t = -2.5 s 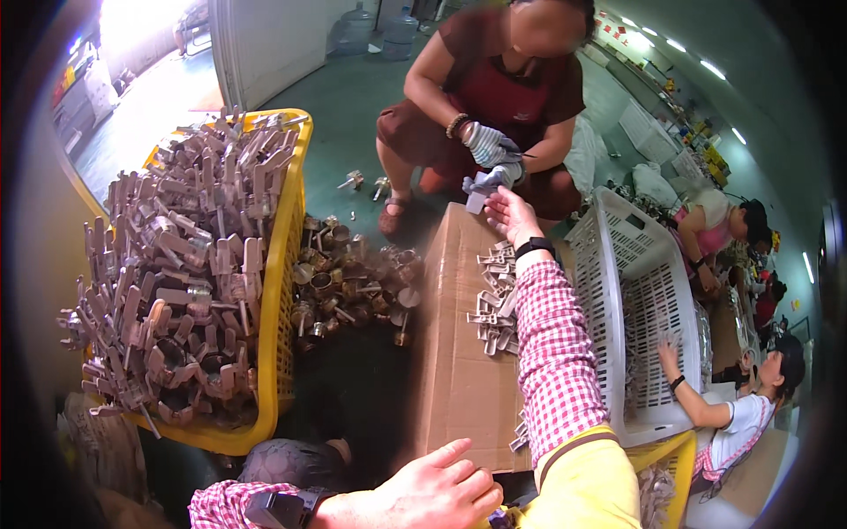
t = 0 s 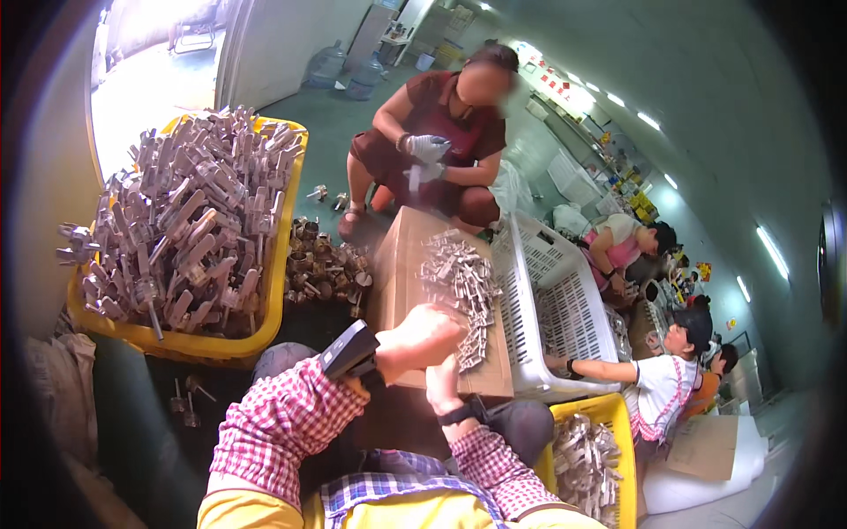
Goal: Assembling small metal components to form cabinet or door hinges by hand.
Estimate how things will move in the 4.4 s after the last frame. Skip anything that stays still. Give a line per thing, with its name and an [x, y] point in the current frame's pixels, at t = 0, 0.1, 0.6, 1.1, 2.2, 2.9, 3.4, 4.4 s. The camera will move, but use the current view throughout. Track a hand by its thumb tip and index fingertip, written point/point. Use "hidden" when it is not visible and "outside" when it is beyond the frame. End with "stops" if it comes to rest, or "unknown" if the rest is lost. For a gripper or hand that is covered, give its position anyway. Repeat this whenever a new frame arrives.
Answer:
left hand: [443, 345]/[440, 341] [447, 350]/[444, 345] [451, 433]/[457, 427] [424, 439]/[432, 435] [427, 418]/[438, 402] [473, 354]/[478, 334] [455, 304]/[461, 282] [424, 318]/[425, 310]
right hand: [427, 345]/[421, 344] [419, 373]/[409, 378] [396, 391]/[396, 381] [395, 384]/[385, 390] [379, 398]/[384, 389] [372, 394]/[370, 394] [379, 389]/[373, 391] [378, 385]/[370, 387]

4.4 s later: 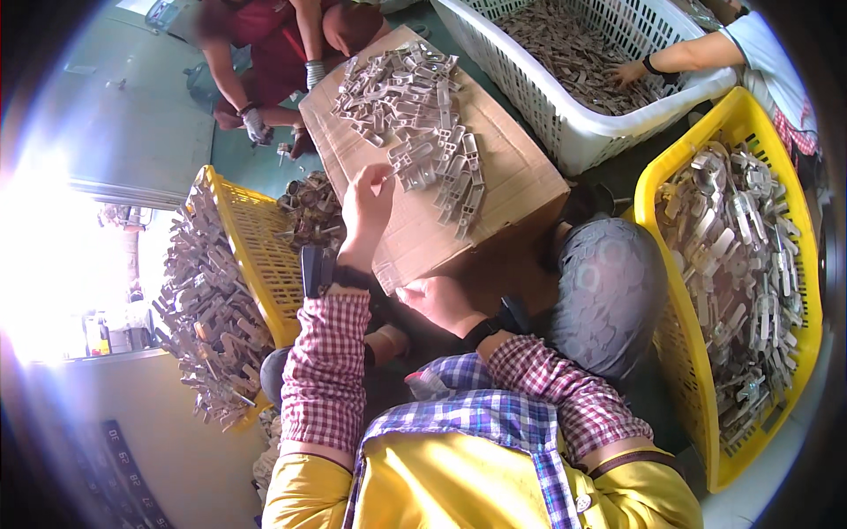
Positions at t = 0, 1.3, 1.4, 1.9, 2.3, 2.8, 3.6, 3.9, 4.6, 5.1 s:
small metal hinge arm: [385, 177] [350, 260] [354, 255] [354, 256] [363, 282] [395, 306] [418, 309] [424, 313] [378, 279] [368, 256]
left hand: [390, 180]/[387, 169] [331, 274]/[333, 270] [335, 268]/[337, 264] [337, 268]/[338, 265] [336, 275]/[340, 275] [381, 287]/[386, 291] [408, 271]/[411, 286] [406, 273]/[416, 287] [355, 275]/[365, 287] [355, 272]/[358, 265]
right hand: [402, 293]/[406, 292] [413, 288]/[413, 292] [413, 289]/[413, 293] [414, 288]/[413, 296] [411, 291]/[415, 299] [407, 288]/[412, 294] [417, 271]/[417, 282] [409, 276]/[420, 278] [409, 281]/[416, 291] [407, 281]/[412, 293]

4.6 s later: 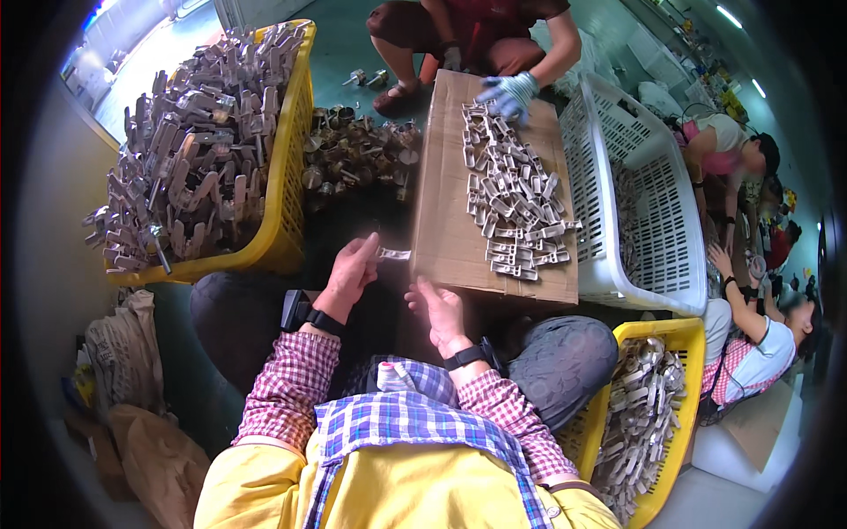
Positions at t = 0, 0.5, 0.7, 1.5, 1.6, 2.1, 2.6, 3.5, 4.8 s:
small metal hinge arm: [390, 254] [403, 229] [394, 221] [385, 219] [391, 221] [392, 222] [392, 224] [415, 250] [420, 252]
left hand: [374, 235]/[371, 251] [380, 233]/[384, 229] [373, 231]/[376, 227] [364, 223]/[364, 223] [368, 225]/[370, 225] [370, 223]/[369, 223] [371, 226]/[369, 225] [399, 244]/[394, 242] [397, 247]/[393, 245]

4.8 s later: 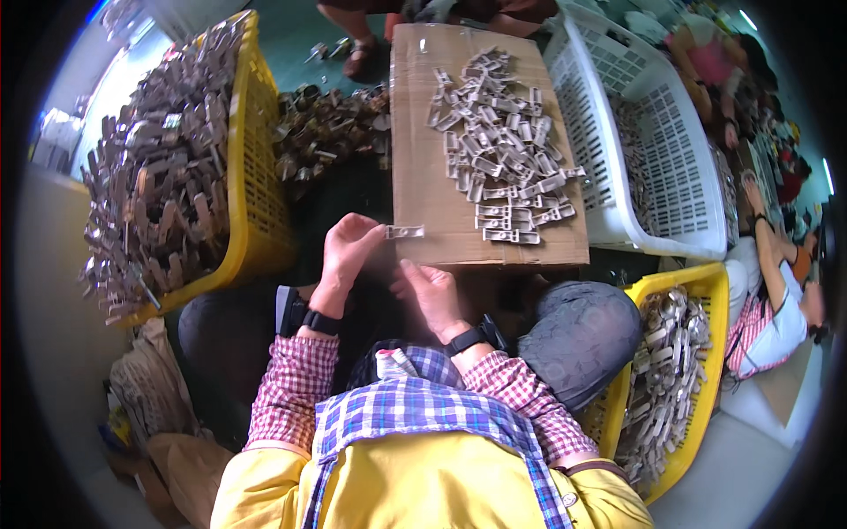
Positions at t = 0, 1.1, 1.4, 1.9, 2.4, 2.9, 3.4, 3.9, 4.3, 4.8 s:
small metal hinge arm: hidden hidden hidden [481, 235] [380, 186] [398, 203] stops
left hand: [380, 228]/[376, 226] [497, 260]/[488, 237] [475, 217]/[475, 201] [462, 247]/[465, 234] [363, 190]/[367, 178] [383, 199]/[385, 197] [383, 201]/[383, 200] [476, 221]/[496, 210] [487, 224]/[503, 215] [338, 166]/[339, 160]
right hand: [407, 261]/[395, 273] [387, 262]/[381, 249] [384, 262]/[377, 257] [409, 250]/[399, 251] [404, 261]/[395, 273] [404, 261]/[396, 270] [404, 261]/[395, 273] [399, 258]/[392, 261] [384, 262]/[384, 255] [399, 258]/[388, 269]

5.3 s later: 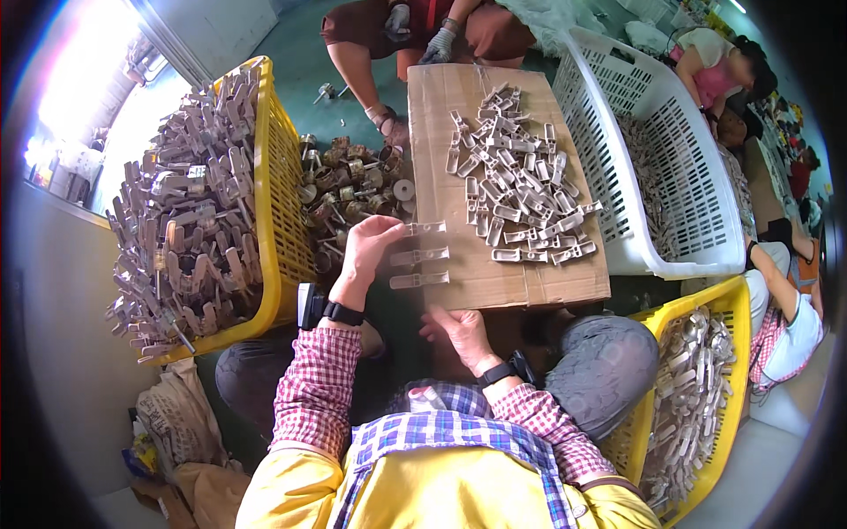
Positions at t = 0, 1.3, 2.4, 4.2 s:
left hand: [401, 228]/[402, 226] [407, 326]/[407, 305] [469, 315]/[453, 315] [465, 323]/[452, 327]
right hand: [433, 309]/[425, 318] [442, 295]/[434, 303] [450, 324]/[458, 325] [429, 321]/[428, 322]

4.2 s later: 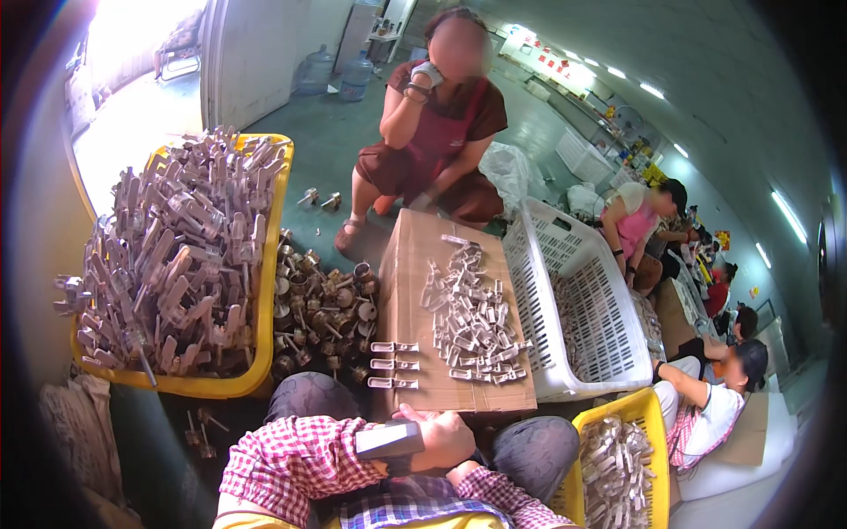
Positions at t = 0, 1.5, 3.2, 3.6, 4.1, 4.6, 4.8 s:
left hand: [415, 427]/[404, 428] [437, 408]/[434, 404] [378, 322]/[376, 321] [376, 329]/[372, 327] [427, 317]/[435, 311] [413, 328]/[415, 322] [414, 294]/[415, 289]
right hand: [403, 414]/[396, 417] [401, 410]/[402, 398] [393, 414]/[383, 423] [392, 412]/[382, 423] stops

